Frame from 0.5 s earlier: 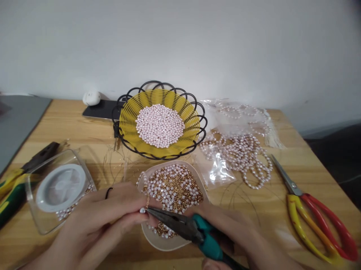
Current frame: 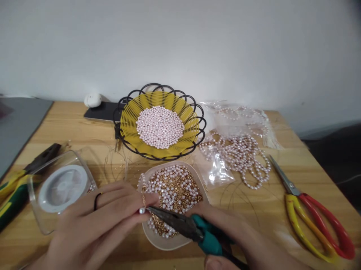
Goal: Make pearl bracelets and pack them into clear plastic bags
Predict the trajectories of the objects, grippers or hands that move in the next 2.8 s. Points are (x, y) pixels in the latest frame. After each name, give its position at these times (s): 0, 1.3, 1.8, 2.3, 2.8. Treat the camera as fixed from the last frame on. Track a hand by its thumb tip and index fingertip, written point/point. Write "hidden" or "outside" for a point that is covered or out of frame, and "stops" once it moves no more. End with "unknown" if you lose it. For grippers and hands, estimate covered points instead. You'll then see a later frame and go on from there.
teal-handled needle-nose pliers: hidden (241, 209) (261, 237) stops
pearl bracelet: (143, 202) (114, 209) hidden hidden hidden
left hand: (142, 211)/(159, 201) (107, 206)/(122, 214) unknown

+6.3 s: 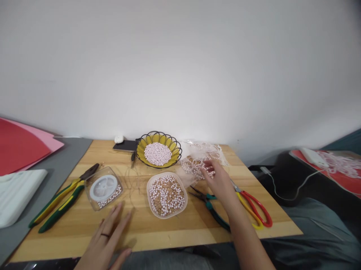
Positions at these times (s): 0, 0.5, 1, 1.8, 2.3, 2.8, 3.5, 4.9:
plastic tub of pearl and gold beads: (167, 195) (166, 195) (172, 186) stops
clear box with white spool and pearls: (104, 187) (104, 187) (106, 183) (107, 178) stops
small clear plastic bag: hidden hidden hidden hidden hidden (199, 151) (189, 181) (137, 165)
left hand: (122, 240)/(129, 214) (123, 237)/(127, 210) (131, 215)/(131, 195) (132, 211)/(149, 201) (118, 220)/(121, 214) (151, 195)/(158, 190) (179, 169)/(179, 171) (125, 153)/(133, 154)
right hand: (202, 168)/(203, 165) (175, 211)/(173, 218) (184, 204)/(180, 203) (172, 224)/(164, 228) (210, 175)/(211, 172) (212, 149)/(210, 151) (214, 165)/(214, 173) (218, 149)/(220, 155)

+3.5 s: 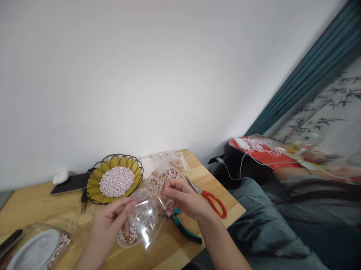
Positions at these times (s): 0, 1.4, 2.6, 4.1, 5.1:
pearl bracelet: hidden hidden hidden (161, 180) (175, 165)
small clear plastic bag: (145, 215) (79, 218) (142, 223) (135, 224) (135, 225)
left hand: (134, 203)/(137, 203) (55, 210)/(73, 204) (135, 226)/(148, 212) (125, 227)/(128, 232) (127, 226)/(131, 230)
right hand: (163, 189)/(168, 195) (172, 165)/(177, 169) (148, 205)/(145, 218) (163, 180)/(158, 181) (175, 156)/(173, 157)

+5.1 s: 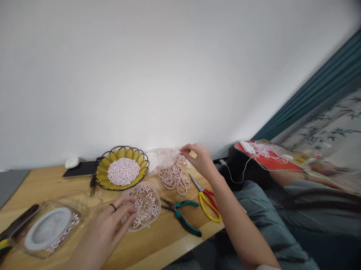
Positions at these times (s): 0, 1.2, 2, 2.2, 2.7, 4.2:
pearl bracelet: (181, 160) (182, 151) (166, 173) (172, 164) (187, 161) (167, 174)
small clear plastic bag: (141, 211) (173, 182) (153, 207) (147, 197) (172, 176) (153, 192)
left hand: (134, 211)/(137, 215) (177, 179)/(174, 183) (152, 199)/(146, 209) (148, 189)/(143, 200) (173, 173)/(172, 170) (155, 187)/(156, 191)
right hand: (182, 152)/(180, 153) (175, 151)/(177, 153) (164, 164)/(168, 171) (168, 158)/(170, 163) (189, 162)/(184, 163) (157, 172)/(157, 174)

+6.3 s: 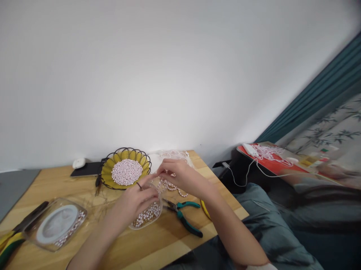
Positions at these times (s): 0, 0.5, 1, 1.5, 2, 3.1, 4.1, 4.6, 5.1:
pearl bracelet: (166, 178) (160, 179) (159, 183) (150, 194) (147, 201) (144, 215) (147, 220) (168, 193) (170, 158)
small clear plastic bag: (153, 198) (152, 197) (148, 199) (147, 201) (147, 201) (145, 213) (148, 215) (169, 191) (170, 157)
left hand: (155, 196)/(157, 200) (153, 191)/(155, 195) (150, 192)/(155, 195) (148, 192)/(153, 197) (144, 190)/(149, 191) (129, 207)/(140, 198) (144, 214)/(147, 221) (142, 217)/(147, 224) unknown
right hand: (161, 173)/(157, 178) (153, 179)/(149, 182) (154, 183)/(148, 188) (149, 186)/(145, 192) (152, 183)/(148, 177) (153, 194)/(150, 197) (154, 206)/(150, 204) (170, 177)/(163, 186) (165, 160)/(163, 155)

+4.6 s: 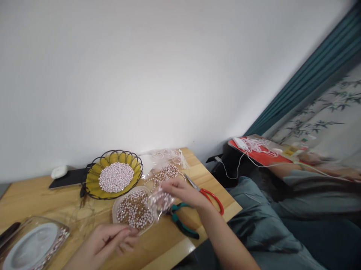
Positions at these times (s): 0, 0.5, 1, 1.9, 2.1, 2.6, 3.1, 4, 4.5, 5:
pearl bracelet: (161, 200) (163, 159) hidden hidden hidden hidden hidden hidden hidden hidden
pearl bracelet: hidden hidden hidden hidden hidden hidden (163, 176) (142, 203) (135, 199) (137, 202)
small clear plastic bag: (160, 201) (162, 159) stops
small clear plastic bag: hidden hidden (158, 160) (136, 206) (135, 206) (138, 207) (131, 210) (140, 211) stops
right hand: (162, 182)/(156, 192) (157, 162)/(155, 156) (161, 148)/(162, 152) (142, 188)/(144, 188) (138, 191)/(141, 195) (142, 189)/(141, 191) (168, 179)/(162, 179) (148, 188)/(143, 196) (139, 188)/(135, 195) (139, 191)/(135, 197)

